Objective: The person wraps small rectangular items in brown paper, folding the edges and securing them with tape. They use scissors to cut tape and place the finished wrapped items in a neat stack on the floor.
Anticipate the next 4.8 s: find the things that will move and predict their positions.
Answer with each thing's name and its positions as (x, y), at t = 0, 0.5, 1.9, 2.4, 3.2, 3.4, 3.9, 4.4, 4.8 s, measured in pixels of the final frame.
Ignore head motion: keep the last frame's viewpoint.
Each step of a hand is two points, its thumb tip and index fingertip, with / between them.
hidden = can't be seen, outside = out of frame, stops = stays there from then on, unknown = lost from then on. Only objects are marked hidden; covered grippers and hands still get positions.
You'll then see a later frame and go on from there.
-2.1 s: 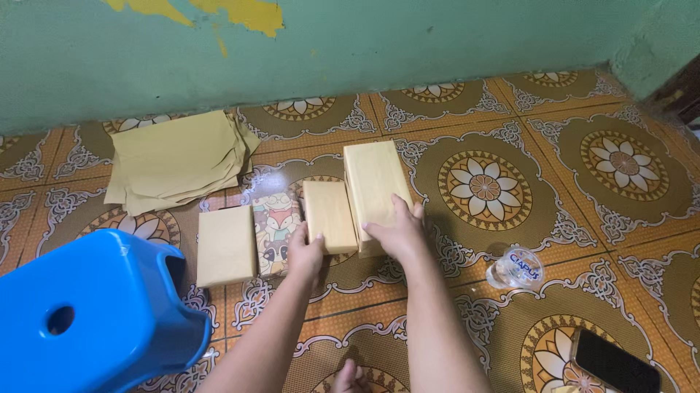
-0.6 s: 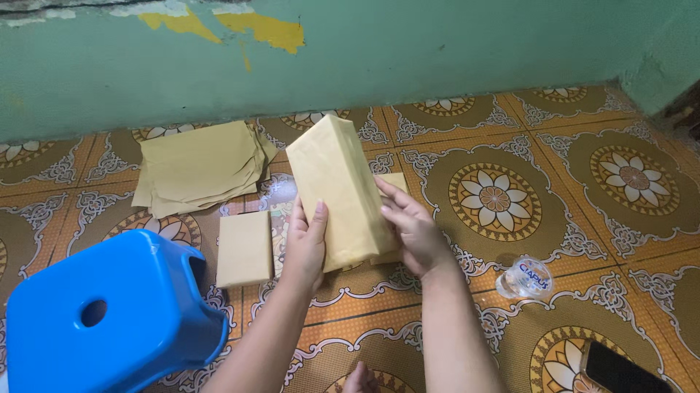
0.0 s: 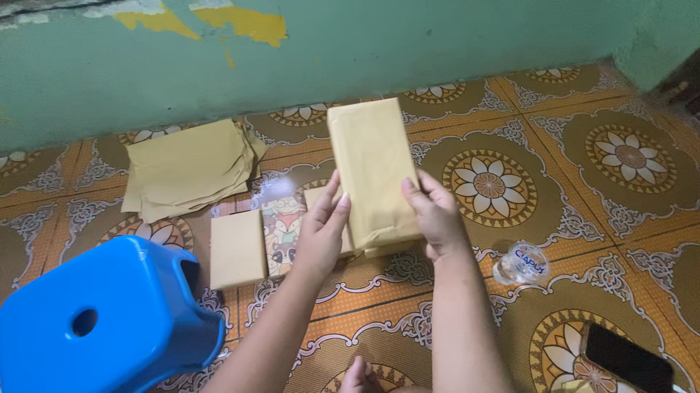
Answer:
large brown-paper-wrapped box: (374, 175) (448, 192) (422, 199) stops
flat brown-paper-wrapped box: (382, 197) (382, 197) (381, 192) (362, 260) (361, 278) (358, 278) stops
left hand: (345, 202)/(338, 175) (396, 230)/(380, 205) (362, 214)/(348, 206) (330, 279)/(334, 267) (320, 303)/(316, 286) (323, 306)/(316, 285) (322, 310)/(311, 284) stops
right hand: (405, 180)/(399, 167) (458, 202)/(478, 186) (394, 204)/(410, 184) (382, 279)/(408, 238) (402, 286)/(406, 267) (394, 286)/(401, 267) (378, 299)/(403, 267) stops

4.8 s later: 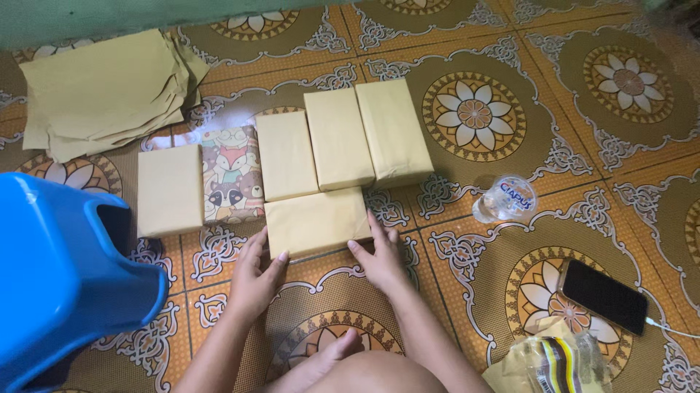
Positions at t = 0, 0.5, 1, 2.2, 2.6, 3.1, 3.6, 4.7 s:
flat brown-paper-wrapped box: (317, 223) (317, 227) (313, 250) stops
left hand: (286, 253)/(269, 224) (279, 260)/(264, 231) (276, 283)/(269, 242) outside outside outside outside outside
right hand: (349, 245)/(370, 211) (353, 253)/(375, 215) (347, 266)/(355, 226) outside outside outside outside outside

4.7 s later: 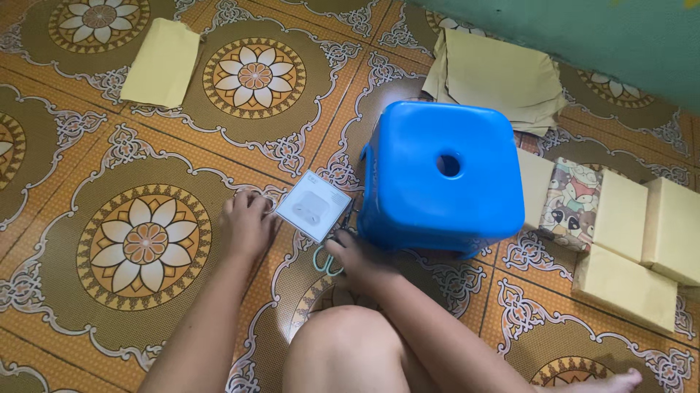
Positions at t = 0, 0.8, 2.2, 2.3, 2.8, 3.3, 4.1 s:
scissors with pale green handles: (332, 247) (328, 240) (440, 202) stops
small roll of tape: hidden (291, 238) (404, 208) (402, 206) (389, 198) stops
left hand: (273, 218)/(265, 208) (300, 253)/(287, 250) (456, 245)/(454, 215) (490, 263)/(488, 229) outside outside outside
right hand: (339, 280)/(329, 248) (341, 265)/(331, 252) (499, 261)/(503, 234) (538, 268)/(547, 243) outside outside outside

